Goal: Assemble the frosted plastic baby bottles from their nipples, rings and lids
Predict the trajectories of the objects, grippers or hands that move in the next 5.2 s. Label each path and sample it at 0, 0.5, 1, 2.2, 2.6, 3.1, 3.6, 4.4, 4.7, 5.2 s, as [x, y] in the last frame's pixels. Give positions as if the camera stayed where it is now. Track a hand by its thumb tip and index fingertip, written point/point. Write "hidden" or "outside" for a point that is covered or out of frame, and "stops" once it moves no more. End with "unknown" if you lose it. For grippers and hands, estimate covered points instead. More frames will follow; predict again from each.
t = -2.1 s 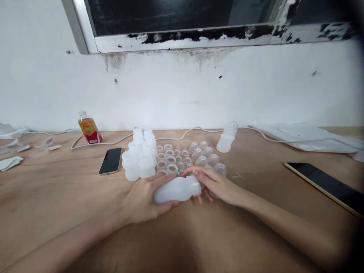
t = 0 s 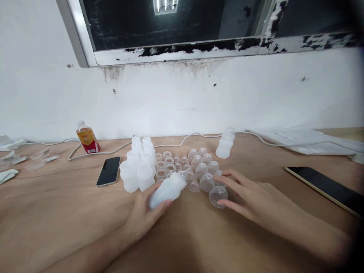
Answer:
frosted baby bottle: [165, 193] [164, 191] [160, 191] [167, 202] [168, 207] [215, 150] [236, 158] stops
screw ring with nipple: [179, 180] [175, 177] [170, 174] [186, 187] [186, 192] [242, 138] [241, 147] stops
clear dome lid: hidden [202, 196] [193, 173] [195, 183] [195, 187] [255, 131] [243, 141] stops
left hand: [168, 200]/[166, 185] [166, 195]/[165, 185] [164, 192]/[165, 188] [171, 200]/[174, 204] [167, 198]/[175, 217] [172, 205]/[179, 199] [180, 214]/[182, 206] [177, 230]/[179, 198] stops

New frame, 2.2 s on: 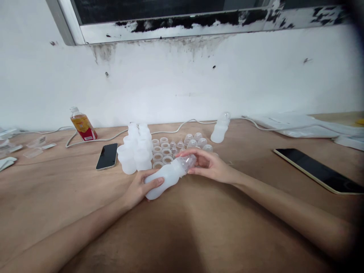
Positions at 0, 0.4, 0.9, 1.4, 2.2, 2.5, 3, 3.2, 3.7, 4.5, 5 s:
frosted baby bottle: [163, 180] [164, 184] [208, 131] [229, 142] [226, 141] stops
screw ring with nipple: [180, 166] [180, 170] [233, 116] [234, 130] stops
clear dome lid: [188, 162] [188, 164] [246, 108] [237, 125] stops
translucent screw ring: [158, 167] [158, 167] [158, 167] [158, 167] [158, 167] [158, 167] [158, 167] [158, 167] [165, 177] [161, 176] [165, 179]
clear silicone nipple: [188, 167] [188, 167] [188, 167] [188, 167] [188, 167] [188, 167] [188, 167] [187, 169] [184, 172] [177, 175] [179, 172]
left hand: [165, 177]/[169, 181] [162, 176]/[170, 191] [167, 181]/[173, 177] [174, 188]/[176, 183] [171, 202]/[174, 177] [171, 202]/[174, 177] [171, 202]/[176, 177] [165, 191]/[169, 176] [167, 191]/[171, 172] [162, 184]/[163, 169] [164, 186]/[165, 173]
right hand: [190, 171]/[180, 156] [187, 175]/[178, 161] [213, 139]/[215, 114] [226, 131]/[237, 119] [180, 193]/[168, 179] [180, 191]/[168, 177] [180, 191]/[167, 179] [185, 176]/[179, 161] [186, 170]/[183, 171] [182, 179]/[175, 172] [182, 176]/[177, 170]

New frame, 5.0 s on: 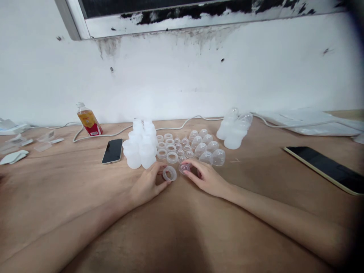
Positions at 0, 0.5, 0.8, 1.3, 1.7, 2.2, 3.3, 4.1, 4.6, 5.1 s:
translucent screw ring: [169, 174] [171, 176] [171, 176] [172, 176] [177, 170] [179, 169] [180, 170] [177, 165] stops
clear silicone nipple: [184, 168] [190, 165] [191, 163] [182, 173] [181, 168] [181, 168] [180, 167] [177, 162] stops
left hand: [169, 181]/[170, 168] [170, 183]/[172, 169] [171, 183]/[170, 171] [171, 183]/[171, 170] [178, 178]/[175, 166] [180, 176]/[179, 164] [178, 169]/[175, 167] [177, 164]/[173, 163] [178, 166]/[173, 164] [177, 167]/[172, 164]
right hand: [187, 171]/[181, 165] [189, 170]/[183, 163] [190, 168]/[184, 159] [185, 179]/[175, 169] [180, 172]/[176, 165] [179, 166]/[177, 163] [178, 166]/[179, 167] [178, 164]/[175, 162] [179, 165]/[173, 157] [179, 166]/[173, 159]

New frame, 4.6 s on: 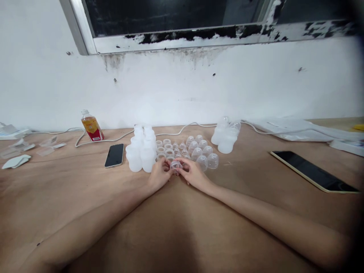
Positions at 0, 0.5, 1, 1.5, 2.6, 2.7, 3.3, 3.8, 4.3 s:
translucent screw ring: [176, 167] [175, 168] [175, 168] [176, 167] [176, 169] [177, 169] [177, 170] [181, 161] [183, 162]
clear silicone nipple: [176, 165] [175, 166] [175, 166] [176, 166] [176, 167] [177, 167] [177, 168] [182, 163] [183, 163]
frosted baby bottle: [148, 159] [148, 159] [148, 159] [148, 159] [148, 159] [148, 159] [148, 159] [150, 158] [154, 167]
left hand: [176, 169]/[172, 167] [175, 170]/[170, 167] [174, 169]/[170, 167] [175, 170]/[170, 167] [173, 172]/[171, 169] [174, 171]/[172, 169] [176, 168]/[173, 169] [157, 158]/[158, 143] [155, 166]/[156, 152]
right hand: [177, 168]/[172, 161] [177, 169]/[172, 162] [176, 168]/[171, 163] [177, 168]/[172, 162] [179, 165]/[173, 165] [179, 166]/[173, 166] [178, 166]/[171, 164] [180, 161]/[176, 157] [180, 160]/[179, 158]

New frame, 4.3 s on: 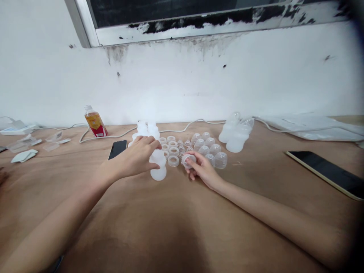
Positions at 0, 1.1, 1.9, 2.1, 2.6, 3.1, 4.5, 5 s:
translucent screw ring: [188, 161] [189, 157] [189, 163] [191, 168] [191, 166] [186, 161] [177, 150] [177, 151]
clear silicone nipple: [189, 162] [196, 156] [196, 161] [196, 161] [194, 161] [192, 160] [183, 147] [182, 147]
frosted baby bottle: [158, 165] [173, 165] [173, 167] [174, 171] [175, 169] [172, 167] [166, 157] [166, 157]
clear dome lid: [221, 160] [221, 160] [221, 160] [221, 160] [221, 160] [221, 160] [213, 136] [194, 144]
left hand: [158, 164]/[160, 150] [176, 173]/[173, 161] [177, 171]/[177, 162] [176, 179]/[178, 160] [176, 178]/[177, 159] [175, 174]/[174, 157] [169, 161]/[167, 152] [168, 160]/[167, 152]
right hand: [186, 159]/[184, 156] [192, 162]/[194, 152] [189, 166]/[188, 159] [190, 158]/[187, 165] [189, 157]/[191, 171] [188, 168]/[181, 156] [214, 142]/[217, 135] [200, 147]/[197, 139]

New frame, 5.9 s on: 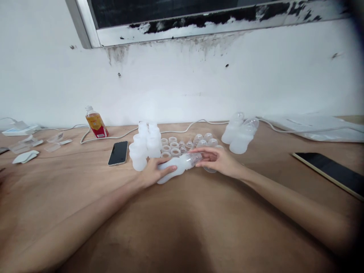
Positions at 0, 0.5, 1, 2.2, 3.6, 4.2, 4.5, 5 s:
translucent screw ring: [188, 161] [191, 161] [193, 155] hidden [260, 137] stops
clear silicone nipple: [194, 159] [198, 158] [200, 152] hidden hidden hidden hidden hidden
frosted baby bottle: [172, 169] [171, 175] [175, 170] hidden [250, 150] stops
clear dome lid: [195, 159] [199, 156] [201, 151] hidden [266, 131] stops
translucent screw ring: hidden hidden hidden [175, 161] [175, 161] [175, 173] [169, 163] [172, 165]
clear silicone nipple: [187, 163] [187, 163] [187, 163] [187, 163] [187, 163] [188, 164] [185, 171] [186, 165]
left hand: [177, 166]/[177, 166] [172, 159]/[185, 175] [173, 154]/[184, 162] [177, 168]/[177, 168] [175, 184]/[185, 175] [177, 179]/[180, 164] [173, 169]/[171, 156] [174, 172]/[173, 159]
right hand: [197, 165]/[189, 152] [199, 165]/[190, 151] [199, 160]/[193, 145] unknown

